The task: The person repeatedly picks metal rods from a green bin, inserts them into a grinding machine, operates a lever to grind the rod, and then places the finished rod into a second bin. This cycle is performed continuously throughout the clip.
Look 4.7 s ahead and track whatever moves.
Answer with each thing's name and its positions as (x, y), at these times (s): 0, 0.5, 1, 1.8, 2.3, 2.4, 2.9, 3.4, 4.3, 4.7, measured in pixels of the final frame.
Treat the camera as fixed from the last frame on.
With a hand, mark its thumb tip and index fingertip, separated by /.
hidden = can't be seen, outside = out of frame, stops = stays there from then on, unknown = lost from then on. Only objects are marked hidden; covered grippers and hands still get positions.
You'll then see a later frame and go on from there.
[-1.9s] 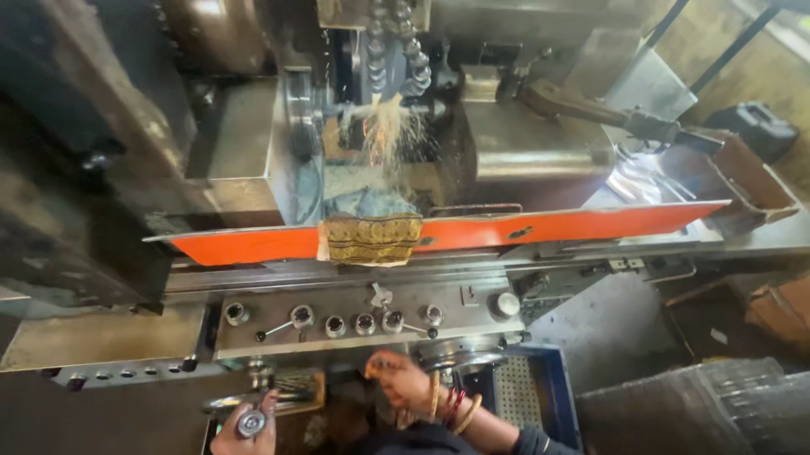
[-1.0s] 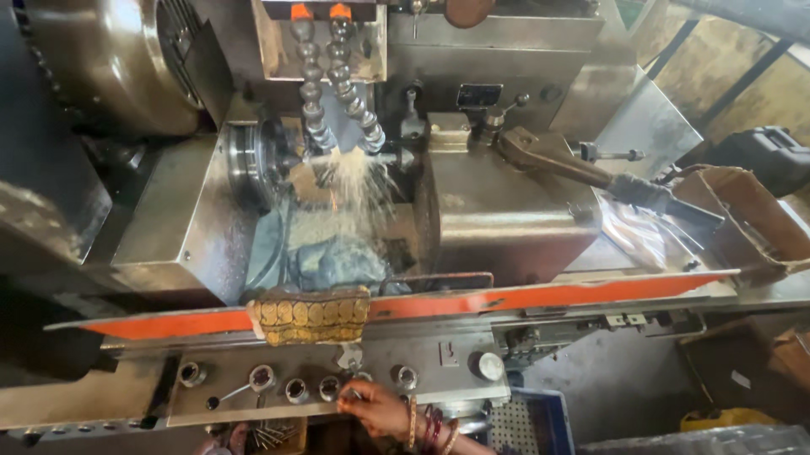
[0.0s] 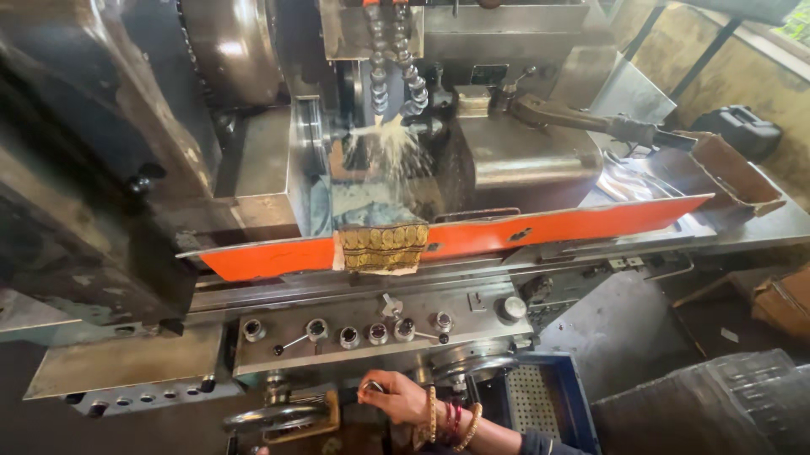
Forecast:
steel rod: (380, 129) (380, 129) (380, 129) (383, 138) hidden hidden hidden hidden hidden (392, 157)
steel rod: hidden (290, 401) (379, 315) hidden hidden hidden hidden hidden hidden (381, 127)
round steel driving collar: (276, 401) (286, 406) (371, 330) hidden hidden hidden (380, 116) (379, 119) (372, 117) (358, 132)
thin steel hex key: (372, 387) (403, 325) hidden hidden hidden hidden hidden hidden hidden hidden
left hand: (257, 416)/(246, 436) (304, 380)/(293, 399) (389, 316)/(377, 322) (396, 146)/(395, 138) (399, 130)/(395, 135) (395, 130)/(392, 138) (389, 120)/(387, 123) (389, 121)/(383, 129) (380, 118)/(384, 126) (363, 127)/(367, 134)
right hand: (362, 396)/(361, 399) (393, 333)/(397, 338) (502, 282)/(489, 261) (643, 144)/(647, 141) (635, 146)/(646, 143) stops

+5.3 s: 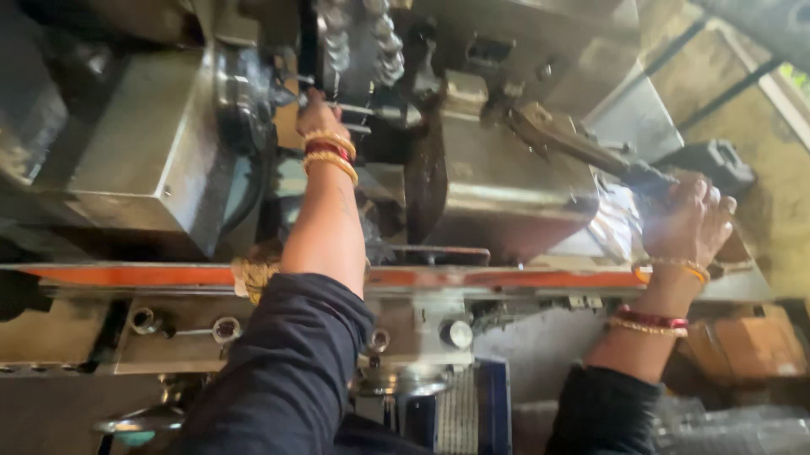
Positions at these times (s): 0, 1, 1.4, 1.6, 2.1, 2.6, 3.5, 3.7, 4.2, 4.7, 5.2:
steel rod: (348, 126) (343, 126) hidden hidden hidden outside outside outside outside hidden hidden
steel rod: (339, 106) (344, 107) (356, 113) stops
round steel driving collar: hidden hidden hidden hidden outside outside outside outside outside (181, 395) (167, 417)
left hand: (311, 91)/(323, 96) (304, 80)/(317, 82) (327, 73)/(340, 86) (405, 120)/(381, 122) outside outside outside outside outside outside outside
right hand: (668, 208)/(673, 201) (666, 203)/(671, 202) (672, 202)/(684, 192) (666, 197)/(689, 182) (305, 414)/(260, 402) (202, 378)/(194, 377) outside outside outside (201, 393)/(208, 389) (182, 419)/(189, 416)

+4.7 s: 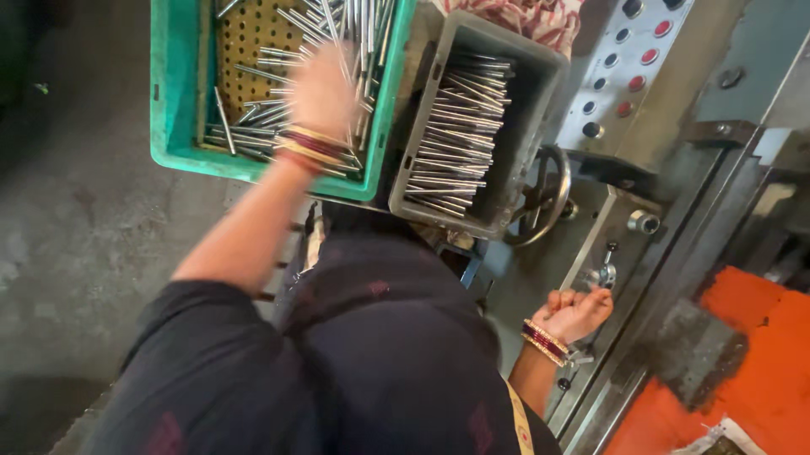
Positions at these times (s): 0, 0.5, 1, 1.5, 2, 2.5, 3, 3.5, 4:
small ball-tipped feed lever: (544, 387) (544, 387) (544, 387) (544, 387) (547, 387) (550, 388) (557, 391) (564, 393) (568, 397)
steel rod: (229, 8) (231, 54) (596, 260) outside outside outside outside outside outside
round steel driving collar: (606, 274) (590, 261) (529, 246) (595, 295) (608, 391) (610, 408) (609, 384) stops
left hand: (339, 90)/(337, 69) (232, 74)/(225, 57) (528, 257)/(543, 233) (593, 300)/(597, 294) (622, 424)/(630, 408) (623, 423)/(626, 405) (619, 399)/(620, 383) (623, 396)/(623, 380) (615, 393)/(616, 373)
right hand: (608, 294)/(597, 290) (586, 274)/(579, 272) (523, 264)/(513, 267) (604, 329)/(604, 327) (584, 396)/(564, 387) (600, 443)/(588, 441) (595, 433)/(590, 430) stops

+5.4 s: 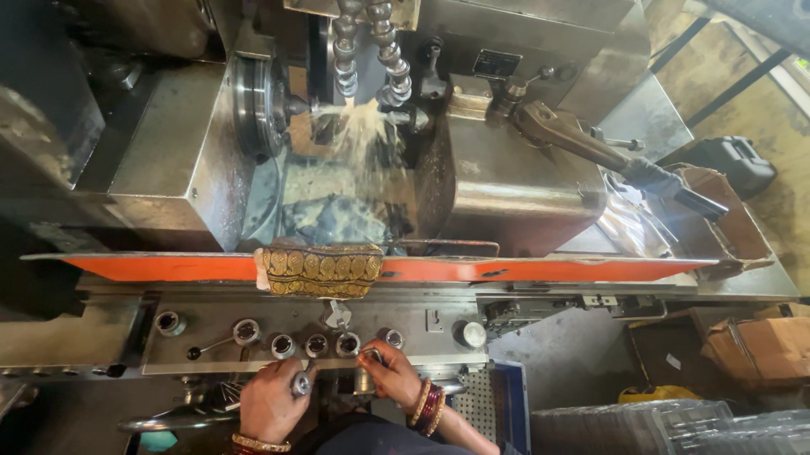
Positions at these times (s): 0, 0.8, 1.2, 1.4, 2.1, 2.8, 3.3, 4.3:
long tailstock lever with wrapped grip: (620, 164) (620, 164) (620, 147) (606, 156) (612, 161) (611, 162) (608, 160) (589, 171)
steel rod: (300, 384) (318, 281) (345, 149) (370, 155) hidden hidden hidden (366, 125)
round steel driving collar: (301, 383) (319, 281) (322, 91) (327, 94) (342, 101) (342, 99) (341, 97) (326, 104)
left hand: (316, 371)/(298, 371) (360, 239)/(315, 255) (356, 84)/(354, 97) (364, 101)/(364, 102) (357, 98)/(357, 104) (357, 97)/(355, 101) (355, 94)/(356, 102) (338, 86)/(345, 97)
right hand: (361, 361)/(358, 364) (564, 301)/(566, 276) (672, 183)/(673, 158) (655, 174)/(661, 165) (655, 190)/(673, 184) (668, 197)/(672, 188) (669, 201)/(668, 194) (653, 207)/(658, 206)

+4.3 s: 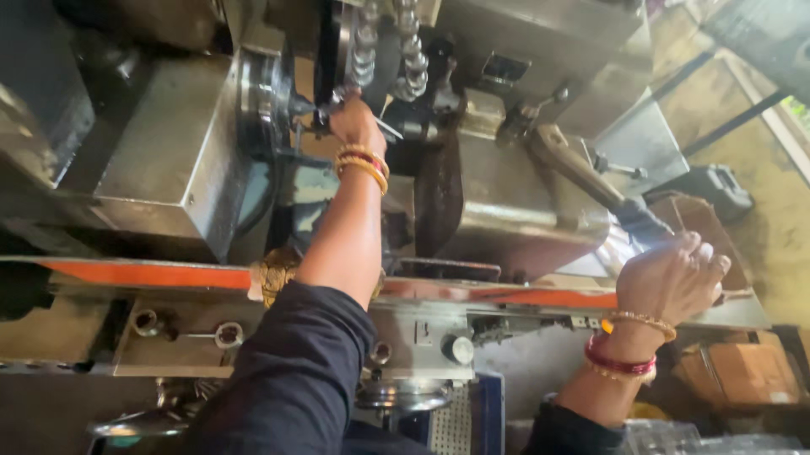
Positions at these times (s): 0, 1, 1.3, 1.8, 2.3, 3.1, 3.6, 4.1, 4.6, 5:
long tailstock lever with wrapped grip: (613, 202) (637, 193) (637, 188) (654, 196) hidden hidden hidden hidden hidden hidden
steel rod: hidden (372, 133) (380, 118) hidden hidden hidden hidden hidden hidden hidden
steel rod: (380, 124) (365, 115) (372, 100) (367, 117) hidden hidden hidden hidden hidden hidden
round steel driving collar: (339, 97) (332, 106) (334, 94) (329, 114) hidden hidden hidden hidden hidden hidden
left hand: (353, 78)/(360, 89) (339, 94)/(350, 97) (337, 88)/(347, 91) (368, 99)/(364, 105) unknown
right hand: (681, 254)/(685, 253) (669, 220)/(696, 220) (690, 251)/(700, 245) (707, 232)/(726, 216) (344, 423)/(290, 411) (216, 356)/(209, 350) outside outside outside outside

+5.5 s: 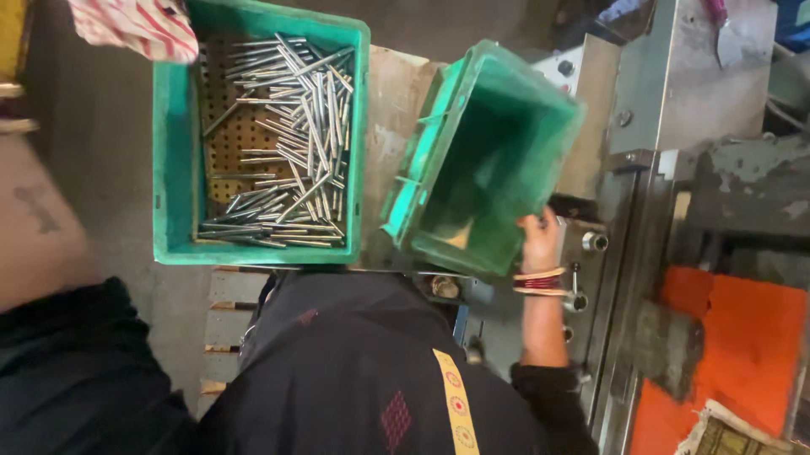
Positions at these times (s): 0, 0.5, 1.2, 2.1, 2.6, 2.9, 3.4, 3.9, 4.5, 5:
small green plastic bin: (487, 158) (456, 215) (503, 264) stops
red and white striped cloth: (133, 25) (285, 96) (285, 190) stops
steel rod: hidden hidden (460, 262) (552, 250) (420, 246) stops
steel rod: hidden hidden hidden (219, 181) (219, 181) (203, 168) (183, 153) (376, 205) (529, 257) (569, 288)
round steel driving collar: hidden hidden (449, 234) (552, 219) (596, 233) (577, 230) (567, 235) (537, 226) (525, 233) (549, 269)
thin steel hex key: (429, 201) (484, 244) (457, 242) hidden hidden hidden hidden (516, 292) (536, 249) hidden
left hand: (312, 51)/(295, 38) (275, 57)/(256, 41) (453, 243)/(457, 219) (555, 241)/(529, 219) (351, 166)/(345, 147) (195, 146)/(183, 132) (196, 185)/(190, 164) (395, 141)/(394, 145) (529, 238)/(532, 229) (563, 290)/(548, 265)
right hand: (525, 214)/(525, 203) (475, 243)/(488, 233) (464, 242)/(457, 240) (553, 239)/(559, 236) (597, 254)/(585, 251) (580, 252)/(566, 250) (573, 255)/(558, 251) (545, 245)/(533, 247) (537, 253)/(531, 251) (557, 291)/(547, 273)

